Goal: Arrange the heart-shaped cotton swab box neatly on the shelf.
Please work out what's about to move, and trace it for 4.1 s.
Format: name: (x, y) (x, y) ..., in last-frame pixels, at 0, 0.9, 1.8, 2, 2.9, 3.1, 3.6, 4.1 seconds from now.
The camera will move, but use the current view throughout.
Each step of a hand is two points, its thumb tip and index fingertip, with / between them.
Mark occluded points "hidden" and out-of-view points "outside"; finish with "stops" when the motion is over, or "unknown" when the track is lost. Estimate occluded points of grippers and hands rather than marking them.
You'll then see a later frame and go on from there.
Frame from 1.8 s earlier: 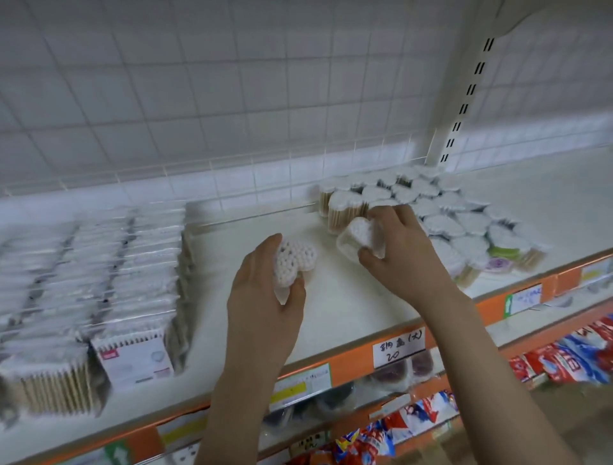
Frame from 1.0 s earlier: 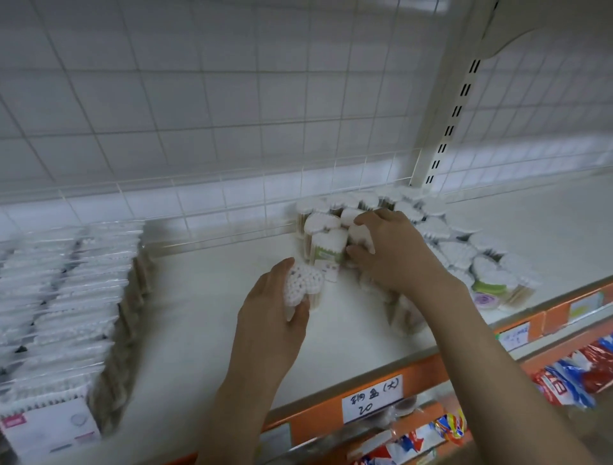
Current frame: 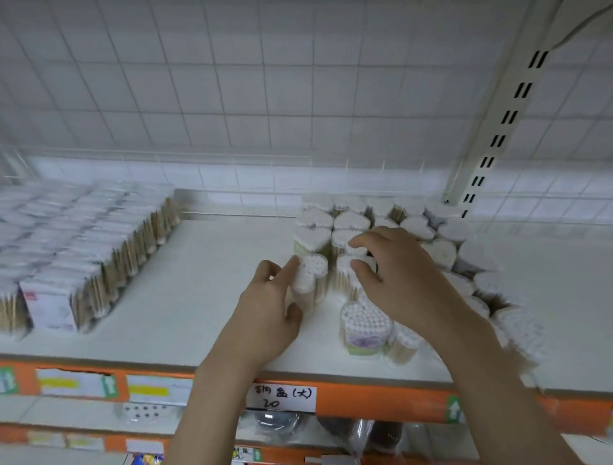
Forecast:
heart-shaped cotton swab box: (312, 243) (312, 243) (313, 238) (315, 239) (341, 186) (343, 184) (349, 182) (342, 193)
heart-shaped cotton swab box: (313, 221) (313, 221) (313, 221) (313, 221) (313, 221) (313, 221) (312, 228) (302, 226)
left hand: (298, 301)/(301, 250) (290, 301)/(310, 261) (300, 290)/(296, 252) (290, 287)/(283, 245) (270, 256)/(268, 234) (282, 243)/(280, 220) (305, 240)/(312, 208) (286, 230)/(295, 217)
right hand: (352, 252)/(345, 232) (347, 249)/(340, 234) (301, 243)/(307, 223) (303, 249)/(306, 220) (321, 213)/(339, 155) (329, 213)/(343, 145) (347, 211)/(348, 162) (322, 205)/(324, 165)

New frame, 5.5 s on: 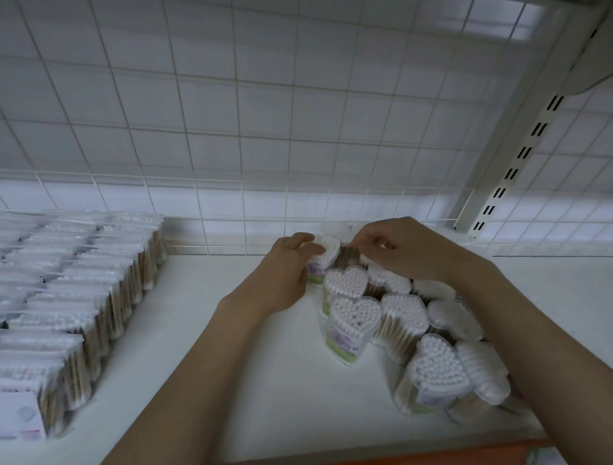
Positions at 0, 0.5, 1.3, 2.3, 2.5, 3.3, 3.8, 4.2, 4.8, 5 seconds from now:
heart-shaped cotton swab box: (323, 256) (338, 257) (339, 258) (339, 258) (339, 258) (338, 259) (340, 259) (345, 260) stops
left hand: (293, 265)/(321, 241) (305, 271)/(341, 254) (277, 265)/(297, 241) (287, 268)/(288, 247) (291, 268)/(290, 247) (317, 265)/(317, 254) (318, 270)/(321, 252) (347, 275)/(345, 251) (503, 398)/(440, 352) (464, 387)/(429, 362)
right hand: (359, 241)/(349, 245) (373, 227)/(362, 227) (323, 236)/(330, 222) (346, 238)/(313, 227) (333, 243)/(320, 223) (319, 237)/(332, 226) (321, 227)/(337, 226) (398, 254)/(387, 237) (489, 377)/(466, 336) (498, 389)/(461, 347)

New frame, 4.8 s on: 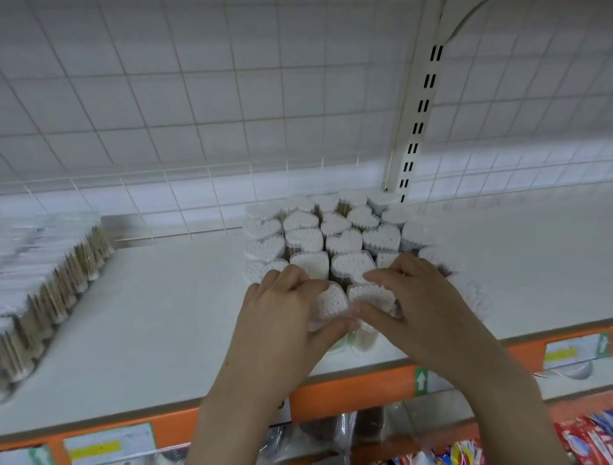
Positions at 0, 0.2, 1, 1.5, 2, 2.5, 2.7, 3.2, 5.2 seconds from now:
heart-shaped cotton swab box: (329, 312) (326, 314) (332, 314) (336, 316) (337, 323) (335, 319) (333, 319) (318, 322) (318, 322)
heart-shaped cotton swab box: (371, 310) (367, 316) (380, 320) (378, 317) (381, 319) (381, 319) (380, 317) (369, 315) (369, 315)
left hand: (359, 319)/(329, 294) (337, 318)/(323, 304) (349, 326)/(326, 316) (340, 332)/(324, 316) (334, 288)/(320, 275) (358, 325)/(333, 286) (352, 322)/(329, 296) (357, 303)/(324, 280) (324, 271)/(330, 252)
right hand: (351, 305)/(359, 278) (358, 313)/(354, 289) (379, 331)/(375, 317) (387, 325)/(371, 302) (390, 257)/(362, 254) (373, 302)/(356, 277) (378, 335)/(350, 288) (362, 287)/(345, 270) (351, 270)/(342, 267)

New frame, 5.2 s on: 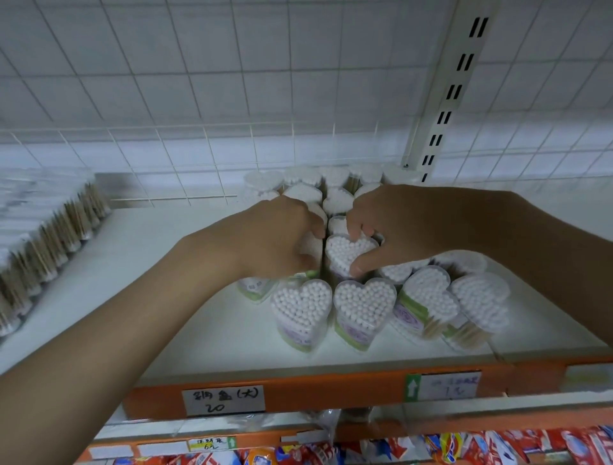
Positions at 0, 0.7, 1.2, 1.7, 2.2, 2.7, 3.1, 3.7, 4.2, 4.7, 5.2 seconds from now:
heart-shaped cotton swab box: (308, 251) (300, 228) (313, 199) (310, 190) (313, 200) (311, 222) (308, 250) (306, 252) (305, 259) (300, 264) (300, 264)
left hand: (318, 256)/(329, 234) (307, 190)/(333, 189) (341, 218)/(310, 199) (304, 207)/(329, 136) (334, 205)/(324, 173) (323, 237)/(322, 193) (322, 258)/(335, 208) (318, 263)/(326, 235) (326, 272)/(329, 240) (314, 217)/(314, 199) (323, 221)/(319, 189)
right hand: (352, 255)/(343, 250) (349, 241)/(349, 237) (348, 236)/(353, 233) (345, 239)/(355, 234) (346, 241)/(351, 236) (346, 242)/(360, 240) (344, 257)/(345, 231) (336, 269)/(341, 235) (337, 265)/(340, 240) (336, 232)/(333, 210) (340, 215)/(343, 200)

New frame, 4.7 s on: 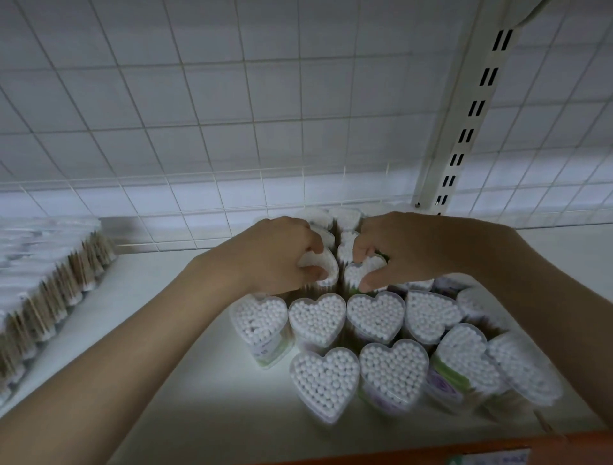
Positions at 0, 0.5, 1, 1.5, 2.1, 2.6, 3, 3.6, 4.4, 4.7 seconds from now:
heart-shaped cotton swab box: (364, 273) (366, 265) (377, 241) (383, 220) (388, 218) (382, 228) (368, 251) (358, 276) (364, 280) (364, 280)
heart-shaped cotton swab box: (362, 259) (362, 259) (362, 259) (362, 259) (362, 259) (362, 259) hidden hidden (363, 251) (358, 246)
left hand: (330, 268)/(328, 246) (340, 271)/(332, 235) (318, 280)/(347, 247) (335, 266)/(328, 249) (314, 276)/(345, 250) (343, 271)/(323, 264) (335, 272)/(332, 256) (327, 275)/(333, 247) (326, 289)/(343, 250) (321, 239)/(327, 220)
right hand: (353, 283)/(348, 257) (357, 266)/(360, 248) (367, 241)/(355, 219) (378, 252)/(388, 195) (374, 230)/(372, 189) (378, 255)/(377, 183) (365, 273)/(359, 225) (354, 294)/(344, 252) (362, 248)/(353, 239) (364, 251)/(337, 235)

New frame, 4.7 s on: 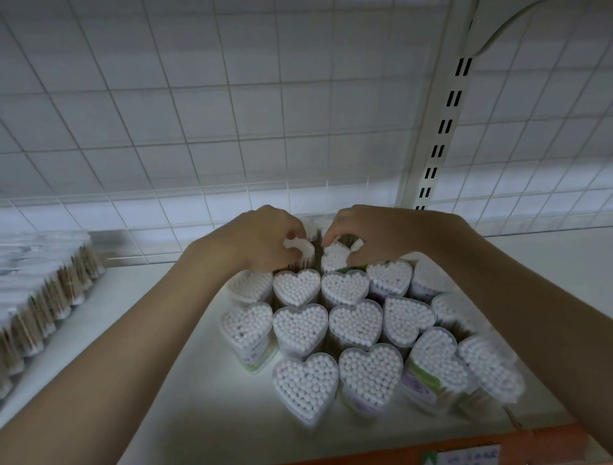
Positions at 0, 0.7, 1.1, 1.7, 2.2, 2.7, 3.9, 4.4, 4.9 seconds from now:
heart-shaped cotton swab box: (301, 250) (304, 251) (300, 254) (309, 252) (308, 254) (314, 251) (288, 228) (292, 219) (288, 208)
heart-shaped cotton swab box: (338, 256) (338, 248) (341, 228) (369, 209) (367, 201) (365, 198) (349, 220) (353, 219) (358, 215)
left hand: (303, 250)/(310, 231) (298, 258)/(311, 231) (292, 258)/(315, 239) (315, 263)/(329, 236) (320, 256)/(307, 242) (330, 259)/(313, 233) (278, 254)/(286, 206) (297, 246)/(304, 192) (310, 222)/(287, 179)
right hand: (345, 260)/(320, 245) (337, 260)/(326, 240) (344, 219)/(315, 197) (367, 236)/(367, 187) (364, 227)/(359, 182) (358, 223)/(354, 161) (342, 234)/(344, 193) (349, 233)/(350, 189) (352, 220)/(352, 182)

